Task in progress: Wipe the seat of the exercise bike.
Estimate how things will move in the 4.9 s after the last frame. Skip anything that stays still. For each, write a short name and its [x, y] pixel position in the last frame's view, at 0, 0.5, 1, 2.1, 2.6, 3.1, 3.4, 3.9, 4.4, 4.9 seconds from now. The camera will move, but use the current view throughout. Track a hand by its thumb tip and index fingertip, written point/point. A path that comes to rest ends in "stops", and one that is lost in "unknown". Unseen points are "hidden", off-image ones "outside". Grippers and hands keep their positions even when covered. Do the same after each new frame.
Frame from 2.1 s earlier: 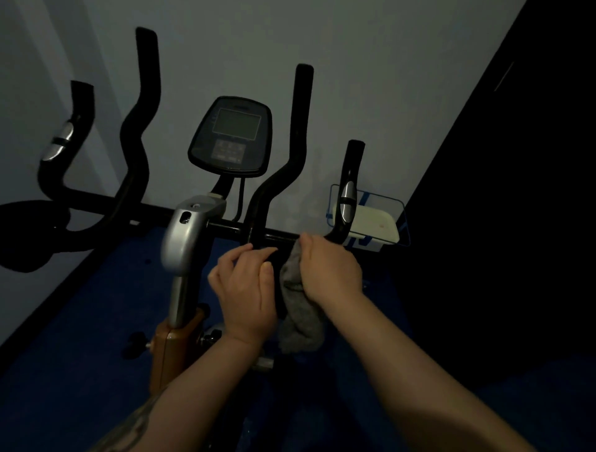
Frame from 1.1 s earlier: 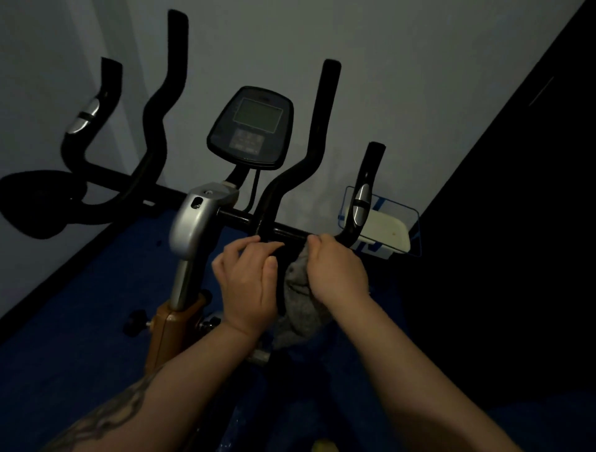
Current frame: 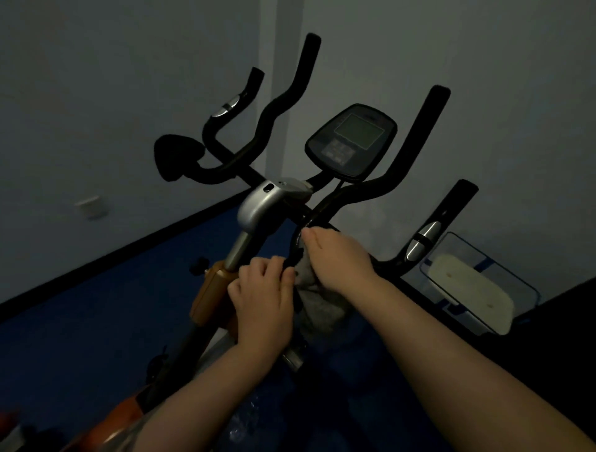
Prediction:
grey cleaning cloth: [318, 294] [319, 300] [319, 305] [315, 316] [330, 277] [318, 284] [312, 292] [323, 279] [334, 301] [423, 236]
left hand: [287, 268]/[289, 267] [286, 262]/[291, 269] [291, 257]/[291, 267] [302, 249]/[325, 243] [300, 251]/[323, 242] [294, 257]/[318, 243] [293, 255]/[318, 241] [295, 254]/[316, 240] [295, 253]/[318, 240] [349, 251]/[364, 234]
right hand: [307, 231]/[305, 249] [307, 239]/[308, 258] [338, 243]/[334, 263] [350, 272]/[342, 303] [331, 258]/[345, 268] [320, 292]/[314, 275] [304, 305]/[295, 295] [326, 278]/[325, 254] [338, 293]/[336, 271] [413, 245]/[414, 230]

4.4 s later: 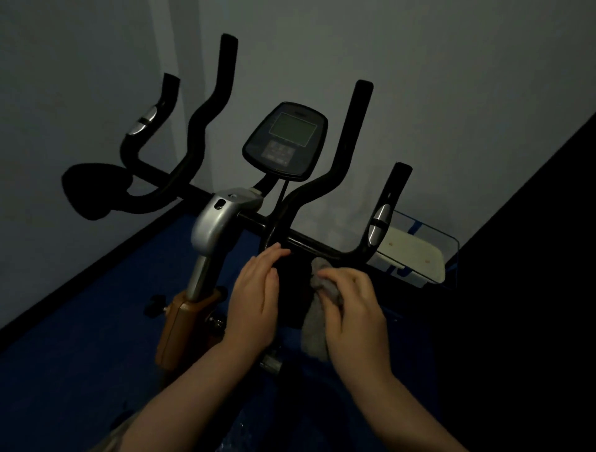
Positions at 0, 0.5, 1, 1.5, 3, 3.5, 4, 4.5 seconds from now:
grey cleaning cloth: [320, 303] [382, 221] [327, 251] [315, 244] [374, 224] [378, 210] [404, 189] [400, 200]
left hand: [270, 267]/[289, 248] [322, 251]/[333, 232] [304, 251]/[302, 235] [299, 265]/[313, 255] [316, 238]/[330, 237] [315, 241]/[332, 237] [317, 246]/[334, 241] [320, 249]/[338, 242]
right hand: [322, 295]/[314, 274] [375, 231]/[373, 218] [329, 257]/[308, 239] [307, 245]/[296, 230] [376, 240]/[363, 227] [378, 206]/[369, 194] [391, 188]/[408, 179] [385, 194]/[401, 189]

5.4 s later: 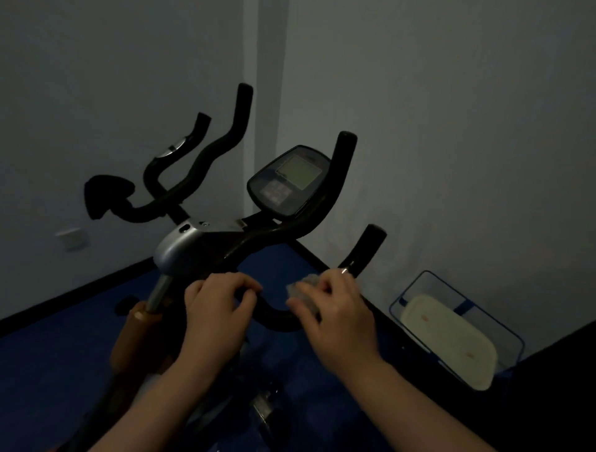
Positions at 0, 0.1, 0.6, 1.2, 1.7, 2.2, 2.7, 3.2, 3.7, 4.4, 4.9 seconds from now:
grey cleaning cloth: [305, 294] [307, 309] [283, 305] [275, 305] [258, 301] [276, 311] [343, 273] [337, 275] [360, 238] [331, 278] [303, 323]
left hand: [251, 287]/[263, 290] [243, 284]/[255, 287] [215, 293]/[229, 289] [214, 290]/[225, 289] [213, 290]/[222, 289] [243, 286]/[252, 286] [276, 294]/[281, 294] [276, 296]/[281, 301] [275, 297]/[281, 301] [268, 292]/[279, 292] [269, 292]/[280, 296]
right hand: [292, 297]/[299, 287] [297, 301]/[296, 287] [289, 320]/[271, 307] [259, 306]/[253, 296] [233, 292]/[239, 276] [297, 322]/[271, 301] [342, 282]/[348, 259] [338, 281]/[336, 263] [367, 253]/[364, 232] [332, 289]/[330, 273] [296, 290]/[293, 285]

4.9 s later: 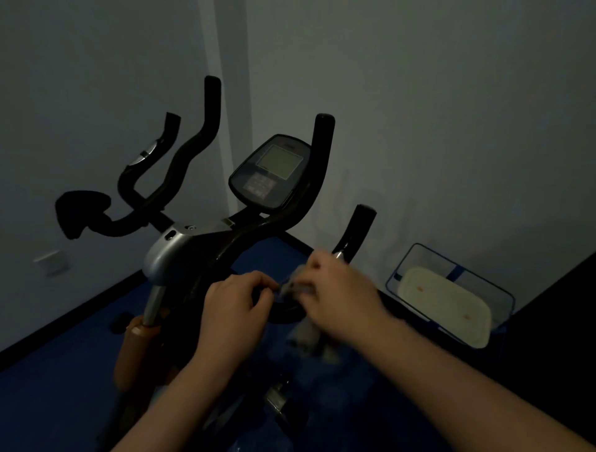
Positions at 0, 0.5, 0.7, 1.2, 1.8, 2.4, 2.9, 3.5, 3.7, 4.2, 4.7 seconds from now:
grey cleaning cloth: [305, 312] [320, 259] [322, 279] [330, 275] [371, 218] [342, 237] [314, 277] [301, 303] [290, 335] [264, 315] [243, 292]
left hand: [267, 287]/[279, 289] [267, 286]/[279, 289] [268, 287]/[279, 289] [269, 287]/[279, 290] [272, 289]/[281, 291] [273, 285]/[281, 288] [268, 285]/[280, 287] [221, 289]/[228, 286] [198, 292]/[207, 293] stops
right hand: [294, 281]/[290, 276] [313, 262]/[316, 254] [314, 264]/[320, 262] [331, 268]/[333, 269] [393, 212]/[392, 207] [355, 224]/[354, 210] [305, 260]/[308, 255] [308, 274]/[306, 272] [273, 289]/[275, 281] [263, 320]/[268, 293] [230, 291]/[248, 283]

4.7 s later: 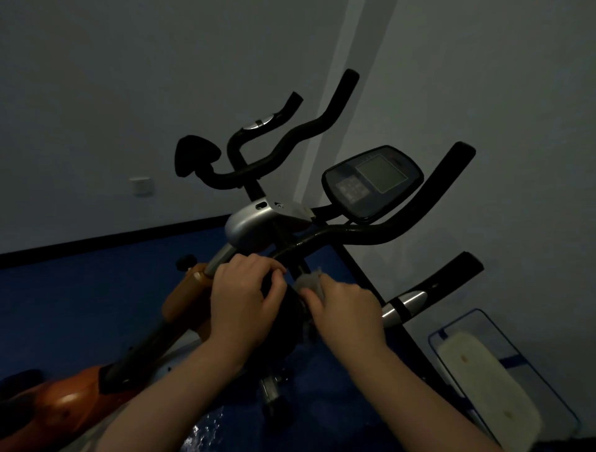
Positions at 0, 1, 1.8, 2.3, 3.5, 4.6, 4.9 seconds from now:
grey cleaning cloth: [310, 287] [335, 312] [391, 283] [357, 309] [397, 301] [358, 310] [333, 313]
left hand: [277, 270]/[282, 275] [276, 269]/[280, 275] [387, 250]/[392, 258] [377, 253]/[379, 275] [388, 324]/[401, 291] [277, 278]/[284, 276] [277, 278]/[285, 277]
right hand: [300, 282]/[316, 281] [342, 331]/[334, 310] [432, 214]/[427, 205] [380, 312]/[382, 284] [404, 266]/[389, 273] [331, 307]/[349, 324] [329, 339]/[342, 318]

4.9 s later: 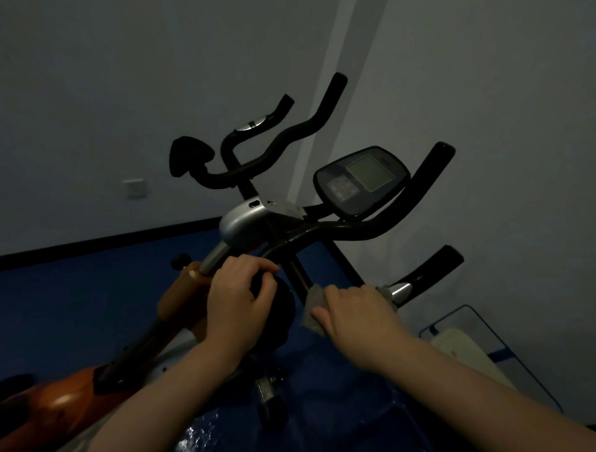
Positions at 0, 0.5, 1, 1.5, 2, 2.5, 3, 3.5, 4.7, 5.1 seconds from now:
grey cleaning cloth: [324, 306] [305, 289] [311, 292] [365, 305] [394, 292] [335, 313] [308, 292] [294, 269] [419, 255] [436, 254]
left hand: [269, 271]/[277, 271] [269, 270]/[277, 271] [272, 273]/[280, 271] [288, 273]/[290, 274] [285, 273]/[289, 274] [266, 262]/[270, 262] [270, 259]/[270, 266] [270, 261]/[270, 267] [269, 263]/[271, 268] [269, 269]/[272, 272]
right hand: [320, 330]/[332, 310] [295, 283]/[298, 275] [307, 304]/[307, 265] [341, 297]/[354, 307] [398, 277]/[401, 268] [333, 314]/[346, 317] [310, 300]/[304, 286] [291, 271]/[295, 263] [417, 259]/[421, 247] [440, 265]/[461, 255]

